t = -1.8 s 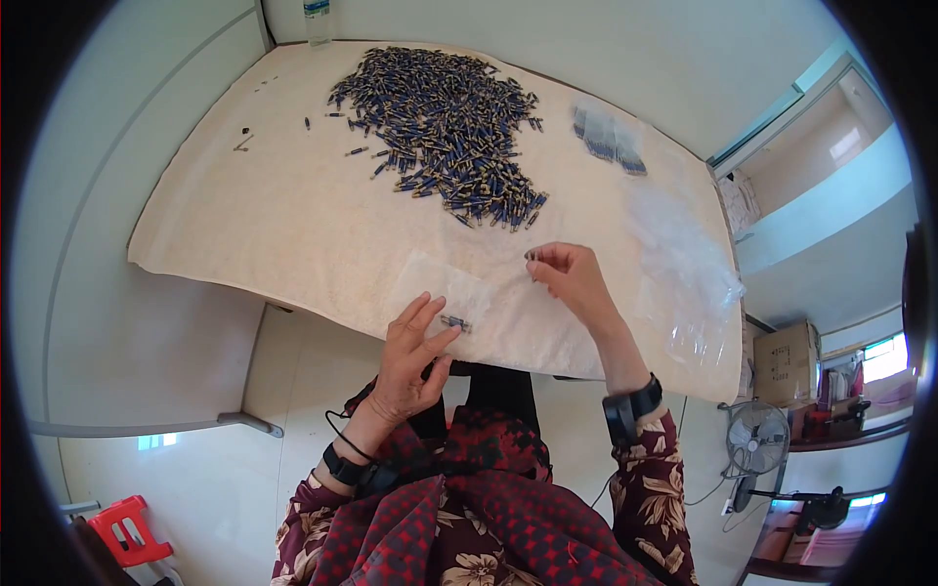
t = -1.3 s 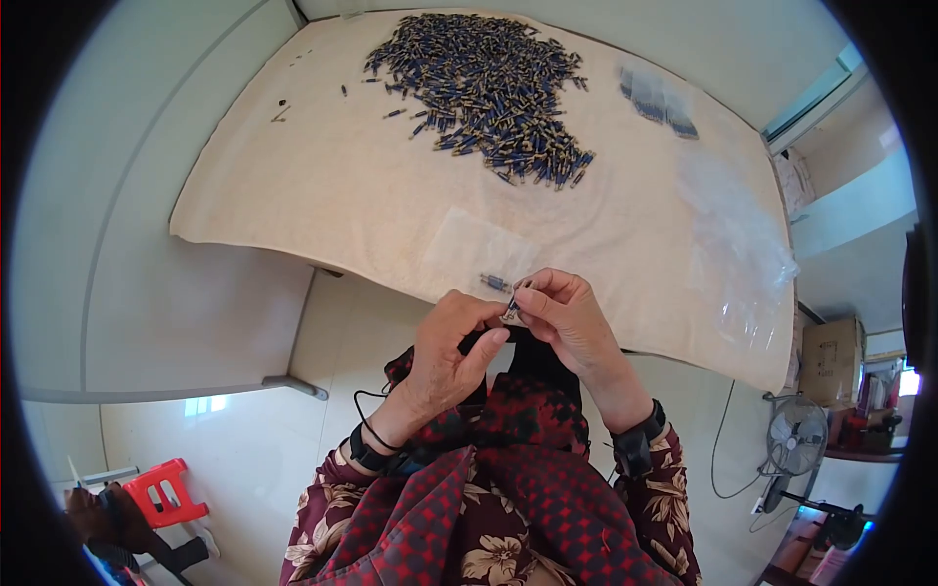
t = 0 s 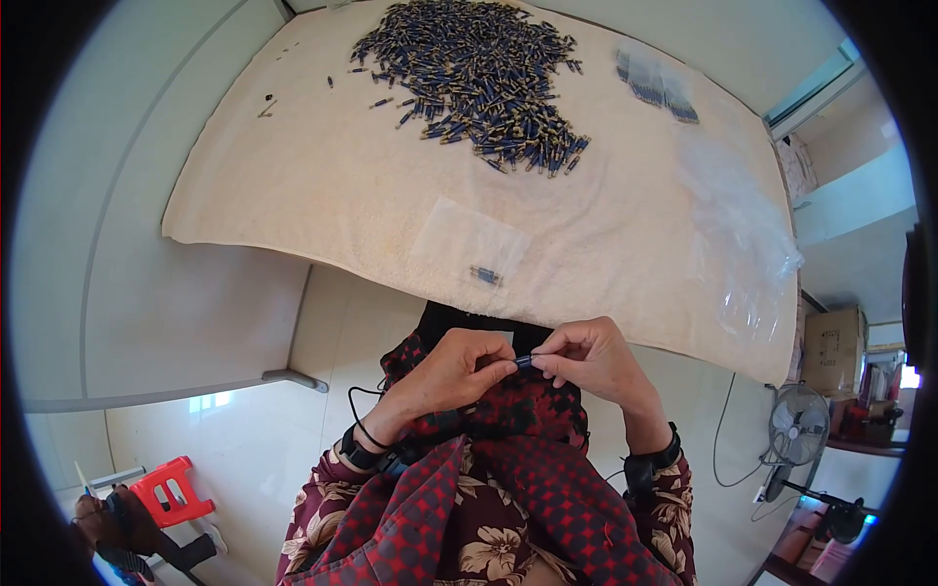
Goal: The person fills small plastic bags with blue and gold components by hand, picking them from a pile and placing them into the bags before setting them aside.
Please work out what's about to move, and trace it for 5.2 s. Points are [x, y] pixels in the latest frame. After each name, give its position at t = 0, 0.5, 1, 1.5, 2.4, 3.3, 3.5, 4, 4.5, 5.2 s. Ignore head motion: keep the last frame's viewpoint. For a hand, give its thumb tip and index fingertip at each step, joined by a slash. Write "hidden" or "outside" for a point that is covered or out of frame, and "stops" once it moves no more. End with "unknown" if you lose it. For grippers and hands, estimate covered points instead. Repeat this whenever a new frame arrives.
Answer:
pair of blue and gold components: [523, 360] [548, 314] [532, 290] [517, 266] [499, 263] hidden hidden hidden hidden hidden
left hand: [511, 368]/[508, 368] [518, 283]/[504, 261] [512, 268]/[497, 260] [495, 263]/[489, 262] [493, 262]/[490, 259] [471, 288]/[475, 253] stops
right hand: [540, 361]/[538, 360] [562, 320]/[560, 321] unknown

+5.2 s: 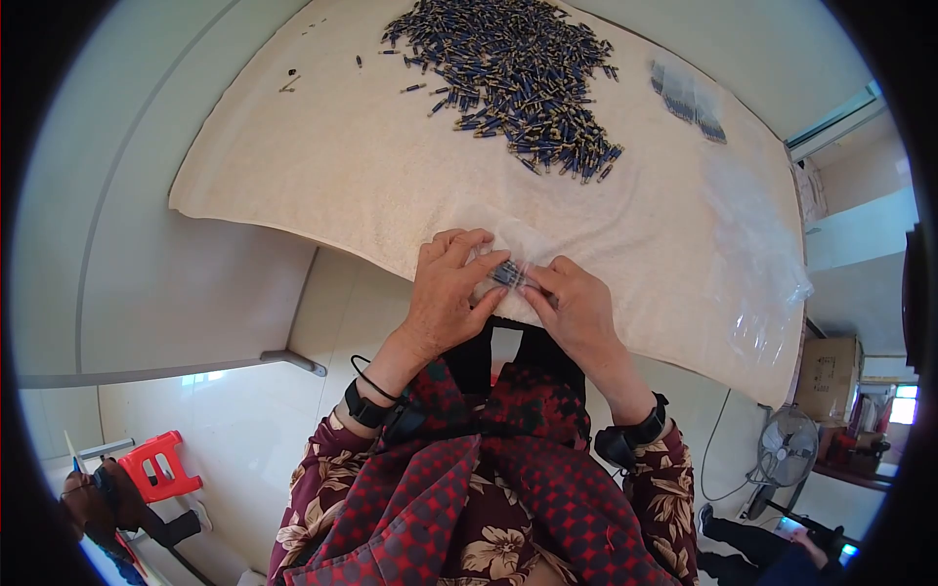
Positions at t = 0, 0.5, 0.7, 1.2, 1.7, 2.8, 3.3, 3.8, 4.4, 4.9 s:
small clear plastic bag: [506, 258] [507, 258] [508, 260] [519, 265] [510, 259] [486, 256] stops
pair of blue and gold components: hidden hidden hidden hidden hidden [597, 190] [513, 308] [465, 328] [485, 301] [516, 340]
left hand: [494, 293]/[505, 254] [495, 293]/[504, 252] [494, 293]/[505, 256] [515, 289]/[526, 244] [514, 275]/[522, 226] [539, 161]/[539, 146] [487, 308]/[495, 300] [447, 320]/[456, 313] [459, 299]/[466, 294] [497, 334]/[498, 328]
right hand: [528, 292]/[524, 268] [526, 291]/[525, 272] [526, 287]/[526, 269] [534, 286]/[532, 271] [548, 185]/[551, 185] [597, 201]/[589, 194] [458, 214]/[454, 204] [493, 323]/[493, 302] [490, 308]/[493, 289] [531, 343]/[530, 326]

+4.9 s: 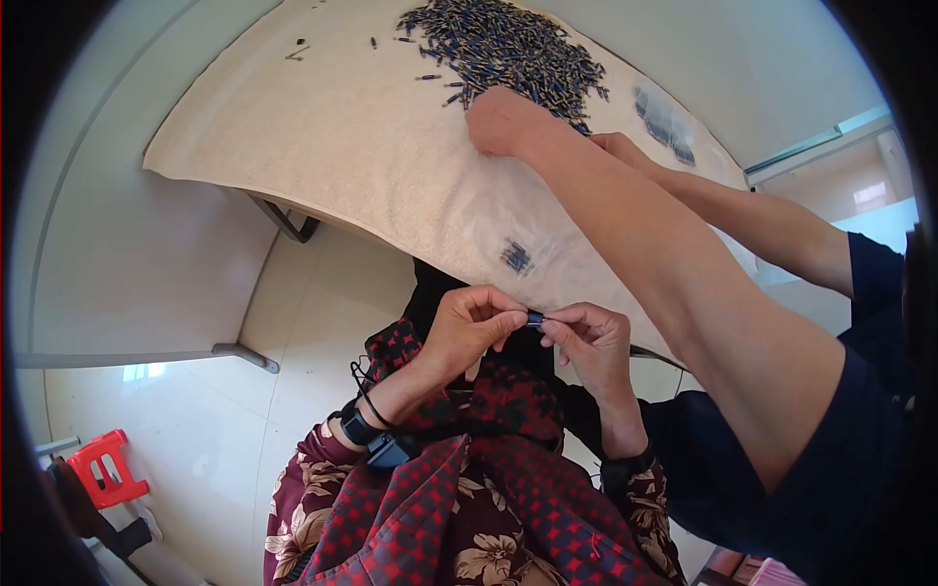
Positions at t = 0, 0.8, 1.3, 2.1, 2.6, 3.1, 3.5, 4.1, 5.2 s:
small clear plastic bag: [506, 234] [515, 218] [532, 255] [521, 242] [554, 244] stops
pair of blue and gold components: [533, 318] [564, 274] [542, 248] hidden hidden hidden hidden hidden hidden
blue and gold component: hidden hidden hidden hidden hidden hidden [610, 141] [585, 226] [596, 317]
left hand: [517, 312]/[514, 307] [543, 254]/[529, 247] [533, 250]/[523, 250] [500, 242]/[512, 226] [583, 194]/[592, 184] [597, 175]/[598, 171] [609, 148]/[609, 141] [578, 211]/[579, 210] [587, 321]/[591, 317]
right hand: [549, 320]/[547, 306] [577, 280]/[572, 277] [551, 254]/[549, 254] [542, 252]/[545, 247] [567, 259]/[568, 249] [605, 288]/[607, 279] [648, 221]/[648, 213] [612, 187]/[614, 180] [611, 330]/[612, 305]

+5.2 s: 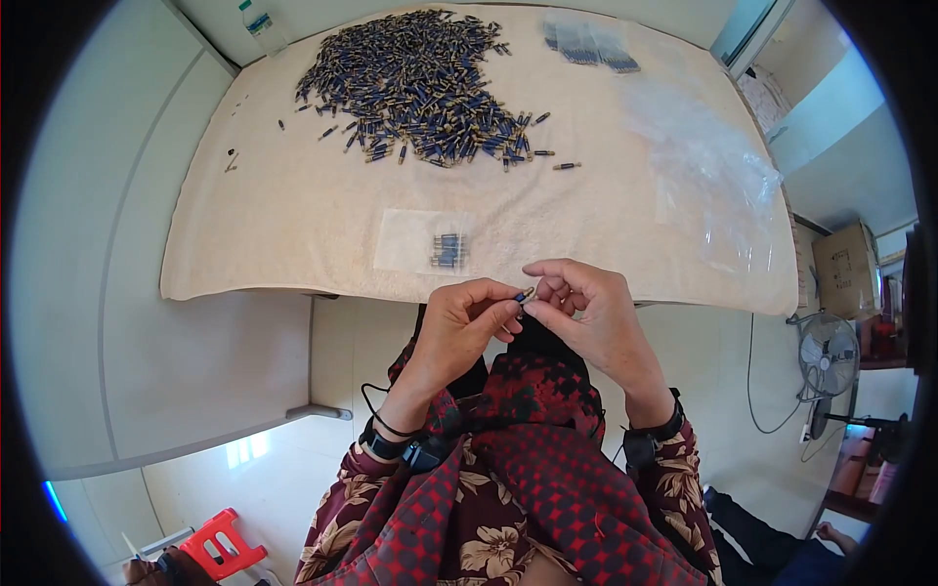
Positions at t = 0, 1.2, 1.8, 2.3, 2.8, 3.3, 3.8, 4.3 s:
blue and gold component: [523, 294] [514, 324] [509, 248] [481, 232] [470, 220] [459, 229] hidden hidden
blue and gold component: hidden [516, 330] [509, 255] [481, 238] [469, 226] [460, 232] hidden hidden
left hand: [511, 303]/[520, 297] [502, 327]/[511, 327] [475, 242]/[456, 233] [458, 241]/[447, 242] [453, 238]/[444, 242] [451, 238]/[444, 236] [451, 240]/[449, 235] [425, 241]/[432, 220]
right hand: [537, 305]/[529, 277] [526, 324]/[522, 319] [521, 253]/[520, 249] [496, 239]/[495, 232] [479, 231]/[482, 224] [473, 235]/[472, 227] [468, 234]/[465, 222] [466, 231]/[466, 222]

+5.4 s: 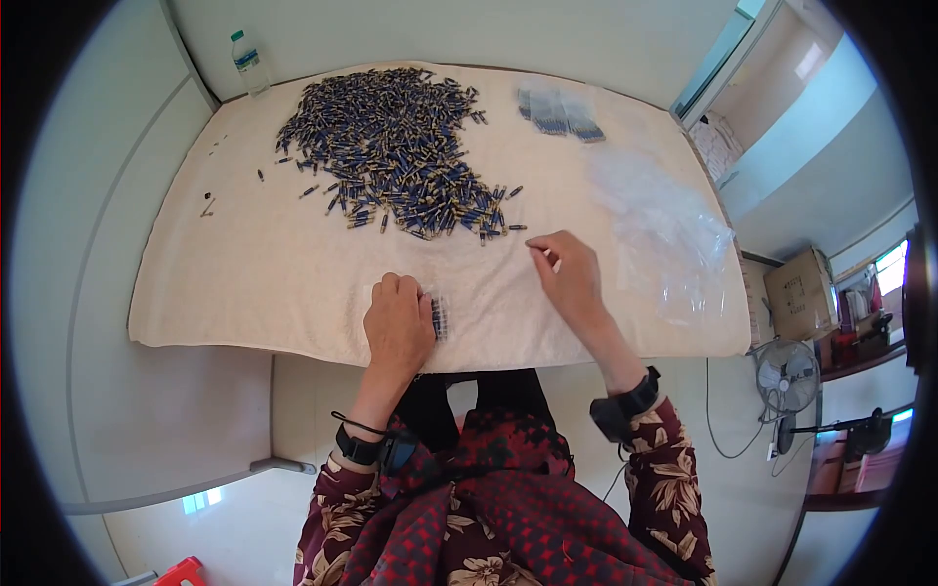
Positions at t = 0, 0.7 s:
right hand: [533, 253]/[529, 245] [519, 232]/[518, 225]

